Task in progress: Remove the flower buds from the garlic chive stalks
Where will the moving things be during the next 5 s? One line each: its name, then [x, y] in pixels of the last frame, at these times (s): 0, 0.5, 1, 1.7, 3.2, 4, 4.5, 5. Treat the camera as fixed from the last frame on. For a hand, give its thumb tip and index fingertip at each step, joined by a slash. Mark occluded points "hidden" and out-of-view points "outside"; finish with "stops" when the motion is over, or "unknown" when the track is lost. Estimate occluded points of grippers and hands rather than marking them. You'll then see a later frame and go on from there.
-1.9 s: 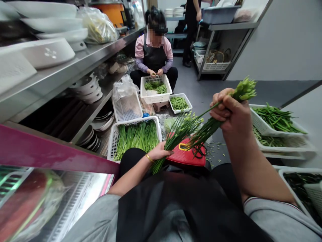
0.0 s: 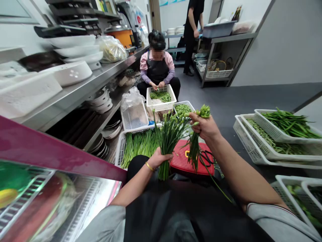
bunch of garlic chives: [168, 143] [170, 145] [182, 153] [181, 154] [167, 142] [167, 143] [166, 142] [170, 145]
bunch of garlic chives with aligned buds: [197, 134] [195, 128] [192, 120] [209, 131] [261, 118] [229, 123] [216, 124] [258, 110]
left hand: [174, 156]/[173, 153] [174, 162]/[174, 158] [178, 179]/[181, 172] [177, 179]/[178, 173] [174, 158]/[174, 155] [175, 156]/[173, 155] [176, 157]/[173, 155] [175, 161]/[172, 160]

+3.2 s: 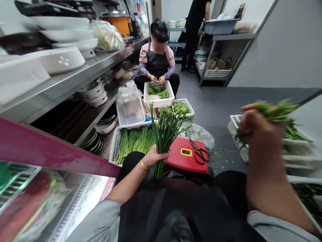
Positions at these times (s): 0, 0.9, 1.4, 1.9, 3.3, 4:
bunch of garlic chives: [164, 139] [164, 141] [162, 139] [167, 142] [172, 151] [167, 129]
bunch of garlic chives with aligned buds: [262, 120] [229, 122] [215, 124] [258, 111] [265, 106] [200, 137]
left hand: [170, 155]/[170, 152] [171, 154]/[170, 152] [172, 154]/[169, 153] [171, 158]/[168, 158] [166, 177]/[167, 173] [174, 139]/[168, 140]

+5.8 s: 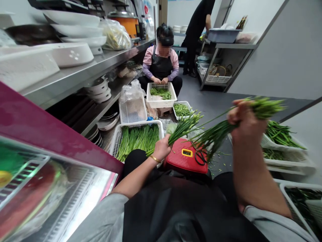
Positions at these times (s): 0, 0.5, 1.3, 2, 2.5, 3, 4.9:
bunch of garlic chives: [177, 134] [169, 132] [175, 139] [173, 138] [169, 139] [170, 141] [165, 139]
bunch of garlic chives with aligned buds: [231, 123] [282, 133] [208, 127] [213, 127] [270, 118] [210, 135] [277, 119]
left hand: [172, 144]/[172, 139] [176, 141]/[174, 140] [178, 150]/[183, 148] [177, 150]/[180, 150] [173, 151]/[176, 149] [175, 155]/[179, 150] [169, 152]/[171, 151]
right hand: [238, 103]/[236, 107] outside/[299, 119] [200, 109]/[201, 111] [212, 106]/[208, 110] outside/[310, 99] [228, 105]/[219, 110] [260, 105]/[257, 112]

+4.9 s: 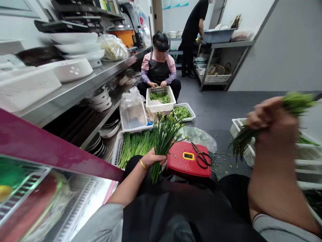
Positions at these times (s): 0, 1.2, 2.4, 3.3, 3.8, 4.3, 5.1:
bunch of garlic chives with aligned buds: [267, 120] [262, 117] hidden hidden [193, 136] [214, 126] [232, 133]
left hand: [165, 158]/[169, 156] [169, 157]/[171, 155] [169, 151]/[168, 150] [163, 149]/[162, 149] [169, 153]/[168, 153] [172, 151]/[169, 151] [169, 152]/[167, 152]
right hand: [248, 107]/[247, 113] [266, 101]/[256, 108] unknown

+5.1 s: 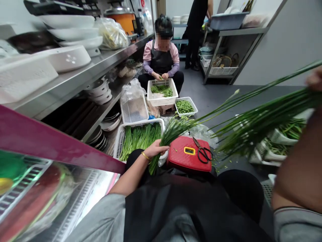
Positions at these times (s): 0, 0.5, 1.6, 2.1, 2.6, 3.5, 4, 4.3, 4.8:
bunch of garlic chives: [167, 140] [160, 125] [171, 139] [171, 144] [165, 134] [178, 136] [185, 135] [191, 135] [192, 142]
bunch of garlic chives with aligned buds: [242, 130] [266, 139] [219, 132] [237, 116] [256, 123] [191, 135] [204, 134] [209, 134] [206, 139]
left hand: [170, 147]/[169, 147] [168, 128]/[166, 129] [175, 149]/[176, 148] [175, 157]/[172, 157] [173, 141]/[172, 141] [179, 146]/[188, 142] [186, 166]/[196, 161] [191, 163]/[198, 153] [186, 167]/[193, 161]

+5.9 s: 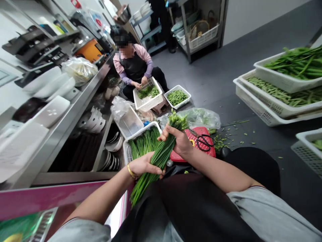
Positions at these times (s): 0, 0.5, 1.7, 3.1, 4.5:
bunch of garlic chives: [160, 156] [160, 139] [145, 149] [153, 155] [158, 164]
black scissors: [202, 141] hidden [205, 153] [202, 145] [201, 154]
left hand: [162, 171]/[164, 164] [168, 157]/[174, 152] [152, 149]/[149, 148] [163, 161]/[172, 154] [160, 181]/[172, 175]
right hand: [167, 125]/[169, 132] [141, 136]/[153, 138] [196, 159]/[204, 158] [198, 149]/[200, 148] [195, 156]/[200, 158]

